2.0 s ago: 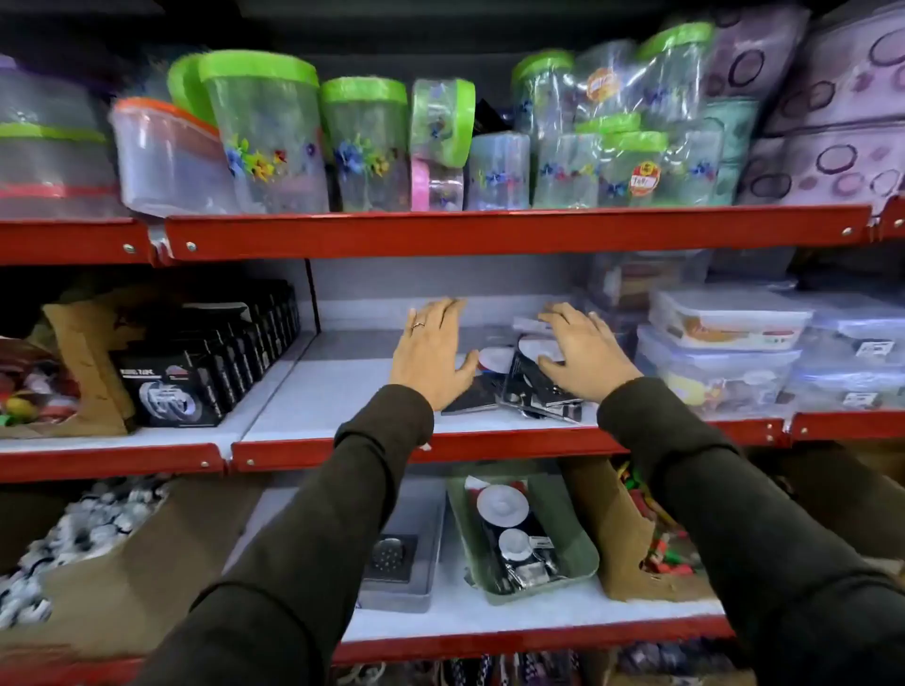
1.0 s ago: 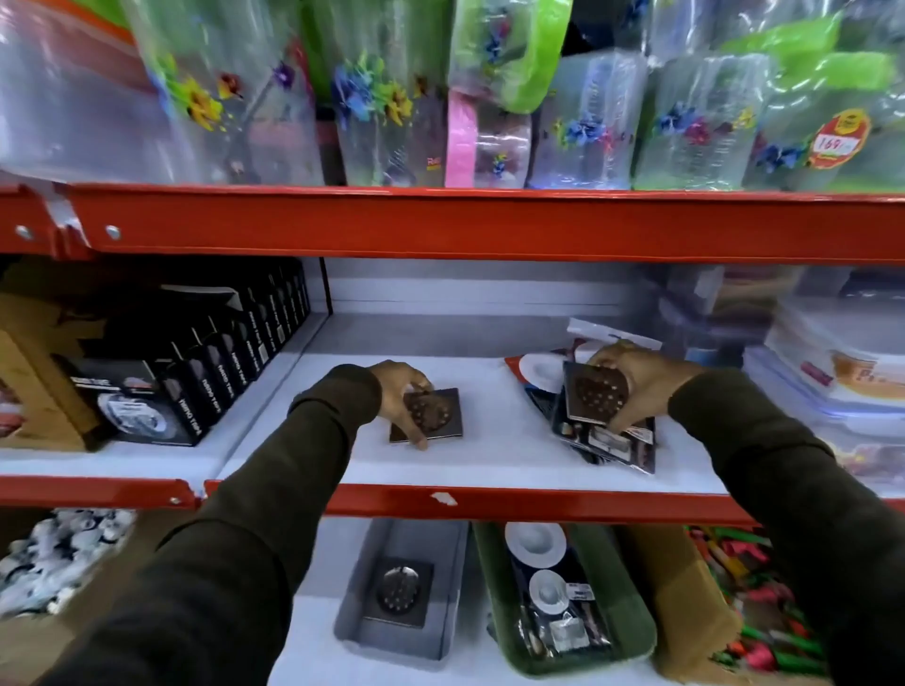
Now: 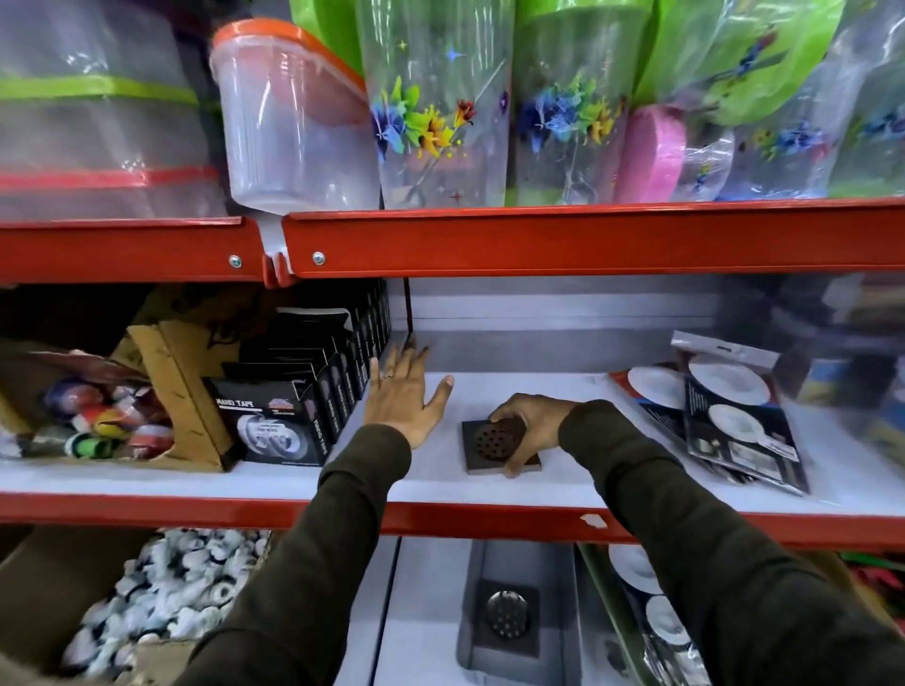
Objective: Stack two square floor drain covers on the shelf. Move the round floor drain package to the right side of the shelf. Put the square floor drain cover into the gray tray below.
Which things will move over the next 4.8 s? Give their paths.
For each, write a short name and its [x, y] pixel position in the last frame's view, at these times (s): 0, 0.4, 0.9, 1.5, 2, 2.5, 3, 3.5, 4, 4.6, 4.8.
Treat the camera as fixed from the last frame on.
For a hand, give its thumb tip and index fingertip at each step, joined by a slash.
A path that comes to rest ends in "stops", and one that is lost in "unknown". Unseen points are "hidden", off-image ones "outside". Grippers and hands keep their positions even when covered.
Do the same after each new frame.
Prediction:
square metal floor drain cover: [495, 441] [511, 445] [511, 445] [511, 445] [511, 445] [511, 445] [496, 444] [535, 674] [500, 607] [505, 617] [505, 617]
left hand: [447, 377]/[424, 345] [506, 378]/[477, 342] [716, 436]/[688, 416] [740, 493]/[706, 459] [729, 489]/[679, 435] [548, 442]/[523, 417] [461, 464]/[450, 415] [461, 464]/[452, 413] [462, 463]/[450, 410] stops
right hand: [506, 477]/[497, 436] [561, 412]/[558, 378] [766, 439]/[790, 424] [799, 462]/[773, 443] [831, 468]/[808, 423] [602, 462]/[591, 409] [512, 476]/[502, 417] outside/[526, 678] [489, 644]/[493, 582] [510, 484]/[499, 431] [524, 477]/[523, 425]

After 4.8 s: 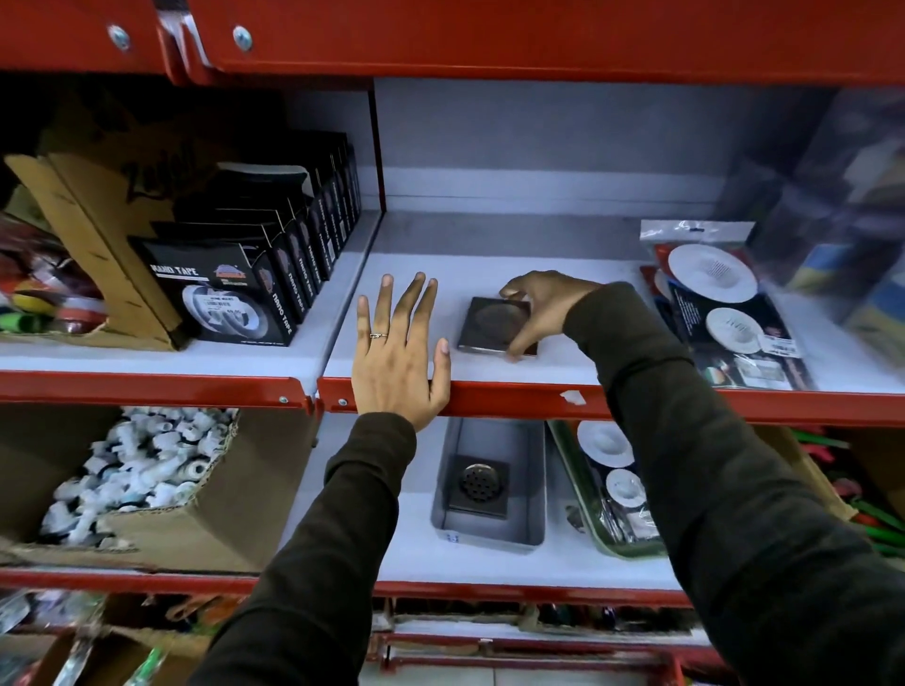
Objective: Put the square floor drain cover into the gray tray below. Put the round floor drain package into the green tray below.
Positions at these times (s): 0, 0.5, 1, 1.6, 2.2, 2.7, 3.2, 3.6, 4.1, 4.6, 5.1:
square metal floor drain cover: [496, 327] [486, 509] [478, 484] hidden hidden [527, 505] [527, 505] [527, 505] [527, 505] [527, 505] [501, 485]
package of round white floor drains: [724, 307] [724, 307] [724, 307] [724, 307] [824, 397] [720, 568] [780, 540] [780, 540] hidden hidden hidden
package of round white floor drains: [660, 290] [660, 290] [660, 290] [660, 290] [660, 290] [660, 290] [660, 290] [691, 296] [699, 527] [654, 494] [651, 486]
left hand: [439, 341]/[423, 284] [439, 342]/[429, 285] [439, 340]/[432, 287] [665, 331]/[626, 300] [748, 447]/[769, 449] [677, 648]/[680, 635] [753, 415]/[722, 387] [743, 340]/[728, 350] outside/[733, 663] [653, 557]/[640, 550] [491, 471]/[479, 472]
right hand: [506, 356]/[507, 306] [491, 550]/[491, 503] [472, 500]/[479, 448] [797, 335]/[805, 314] outside/[868, 441] [800, 645]/[762, 609] [884, 405]/[863, 388] [845, 349]/[836, 341] outside/[810, 651] [749, 557]/[730, 527] [591, 478]/[578, 471]

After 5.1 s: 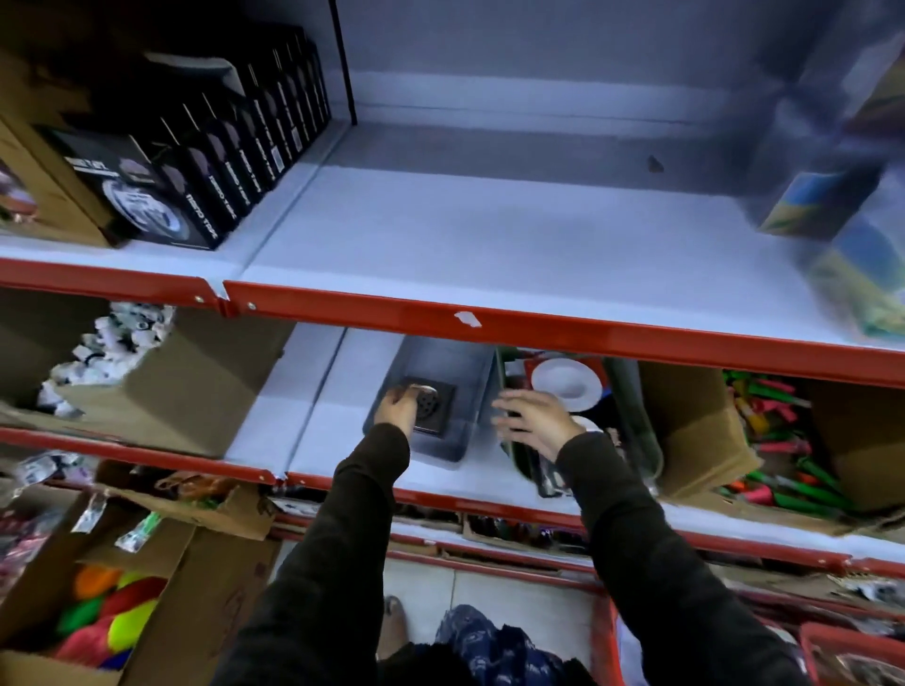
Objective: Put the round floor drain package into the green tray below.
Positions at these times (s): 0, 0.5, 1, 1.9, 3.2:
left hand: [418, 391]/[413, 392] [408, 395]/[400, 405] [422, 397]/[425, 387] [553, 423]/[541, 431] [547, 380]/[533, 358]
right hand: [505, 405]/[500, 399] [447, 413]/[443, 411] [428, 432]/[434, 399] [603, 429]/[631, 420] [592, 374]/[607, 377]

